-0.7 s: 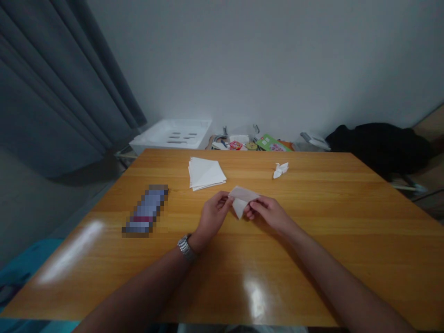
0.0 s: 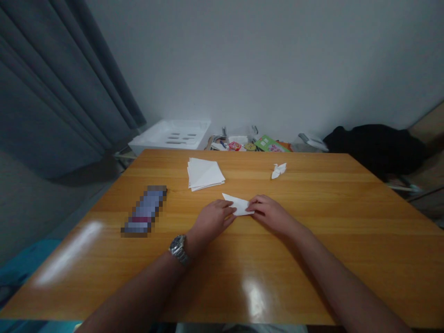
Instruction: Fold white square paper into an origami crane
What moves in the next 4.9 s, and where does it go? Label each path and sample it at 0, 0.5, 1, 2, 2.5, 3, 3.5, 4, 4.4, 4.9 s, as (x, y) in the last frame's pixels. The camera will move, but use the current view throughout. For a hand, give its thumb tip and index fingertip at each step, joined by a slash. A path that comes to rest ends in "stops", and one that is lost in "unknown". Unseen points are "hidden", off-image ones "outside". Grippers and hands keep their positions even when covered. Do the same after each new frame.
left hand: (235, 217)/(237, 212) (239, 231)/(243, 218) (244, 233)/(250, 221) (245, 236)/(250, 222) (244, 237)/(251, 221) (244, 237)/(251, 222) (239, 222)/(239, 208) (239, 223)/(237, 211) (236, 218)/(239, 212) (238, 215)/(239, 214)
right hand: (252, 214)/(246, 214) (256, 205)/(252, 208) (254, 204)/(253, 205) (252, 204)/(253, 205) (251, 209)/(255, 198) (269, 194)/(267, 194) (249, 222)/(244, 218) (247, 214)/(242, 214) (248, 215)/(243, 215) (248, 211)/(243, 212)

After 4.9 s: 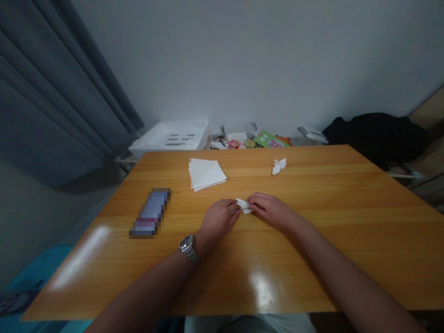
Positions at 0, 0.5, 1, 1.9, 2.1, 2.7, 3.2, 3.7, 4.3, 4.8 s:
left hand: (241, 212)/(241, 211) (242, 212)/(241, 210) (240, 211)/(240, 210) (237, 207)/(237, 210) (238, 205)/(239, 206) (237, 208)/(242, 201) (231, 198)/(240, 199) (239, 203)/(237, 201) (232, 201)/(232, 202) (239, 205)/(237, 207)
right hand: (250, 207)/(246, 208) (250, 209)/(245, 212) (250, 211)/(250, 215) (243, 207)/(241, 193) (241, 205)/(241, 198) (245, 206)/(241, 202) (245, 206)/(243, 204) (242, 206)/(241, 207) (244, 204)/(244, 203) (246, 204)/(245, 205)

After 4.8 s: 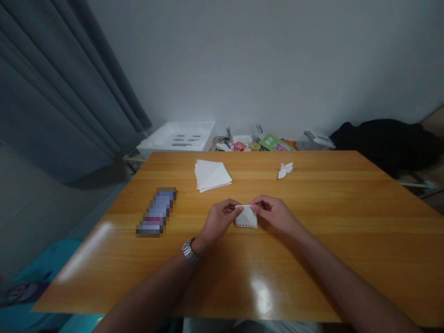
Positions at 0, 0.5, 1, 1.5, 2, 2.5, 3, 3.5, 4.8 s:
left hand: (244, 208)/(241, 210) (244, 209)/(242, 211) (243, 207)/(241, 212) (245, 210)/(243, 213) (245, 210)/(242, 218) (239, 205)/(241, 208) (250, 226)/(250, 210) (244, 219)/(244, 209) (243, 218)/(244, 210)
right hand: (251, 207)/(250, 208) (250, 210)/(249, 209) (250, 211)/(247, 213) (251, 210)/(249, 213) (255, 204)/(254, 212) (255, 204)/(254, 211) (253, 213)/(247, 207) (253, 219)/(247, 211) (253, 213)/(249, 213)

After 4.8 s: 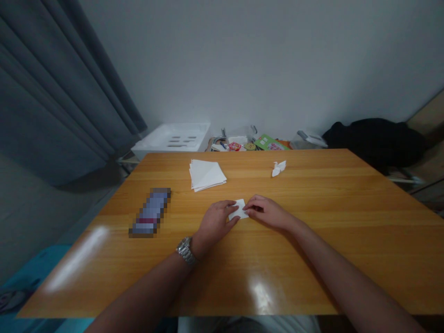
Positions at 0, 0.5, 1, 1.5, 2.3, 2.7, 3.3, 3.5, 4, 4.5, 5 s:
partly folded white paper: (239, 210) (239, 210) (239, 210) (240, 210) (247, 215) stops
left hand: (238, 217)/(240, 209) (239, 218)/(240, 208) (239, 218)/(240, 210) (238, 216)/(240, 210) (244, 226)/(248, 216) (245, 229)/(250, 222) (248, 232)/(250, 223) (247, 232)/(250, 222) (247, 229)/(249, 220) (247, 234)/(250, 221) (247, 237)/(250, 222)
right hand: (247, 211)/(244, 211) (249, 216)/(244, 212) (249, 216)/(245, 212) (246, 210)/(246, 213) (251, 208)/(252, 211) stops

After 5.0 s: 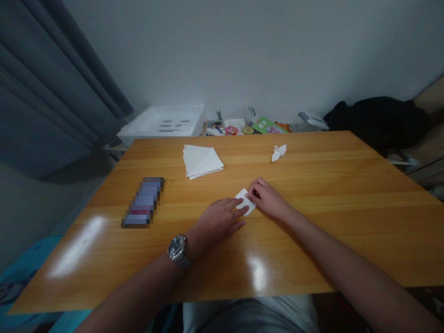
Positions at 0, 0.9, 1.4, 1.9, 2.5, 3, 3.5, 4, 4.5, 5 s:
left hand: (244, 223)/(248, 209) (244, 232)/(252, 216) (244, 222)/(250, 205) (239, 212)/(239, 205) (240, 205)/(235, 205) (240, 207)/(236, 206) (240, 205)/(237, 205) (237, 198)/(234, 204) (239, 200)/(239, 197) (244, 216)/(247, 201)
right hand: (248, 194)/(250, 197) (249, 192)/(251, 192) (250, 201)/(243, 198) (250, 206)/(243, 202) (248, 205)/(244, 202) (246, 208)/(244, 202) (246, 206)/(244, 203) (246, 204)/(242, 202) (246, 204)/(243, 202) (252, 198)/(246, 197)

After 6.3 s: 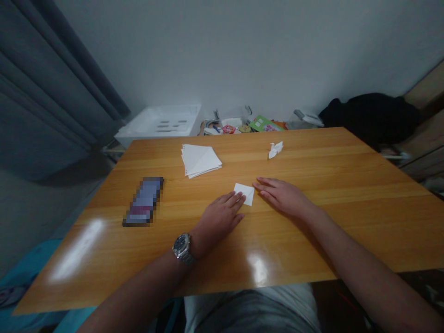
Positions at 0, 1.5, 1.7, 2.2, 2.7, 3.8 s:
left hand: (244, 215)/(246, 198) (246, 215)/(248, 199) (243, 212)/(245, 201) (240, 207)/(239, 203) (240, 205)/(240, 203) (248, 216)/(251, 200)
right hand: (262, 193)/(253, 186) (258, 197)/(251, 190) (256, 200)/(249, 194) (250, 206)/(244, 203) (249, 206)/(243, 203) (252, 193)/(248, 184)

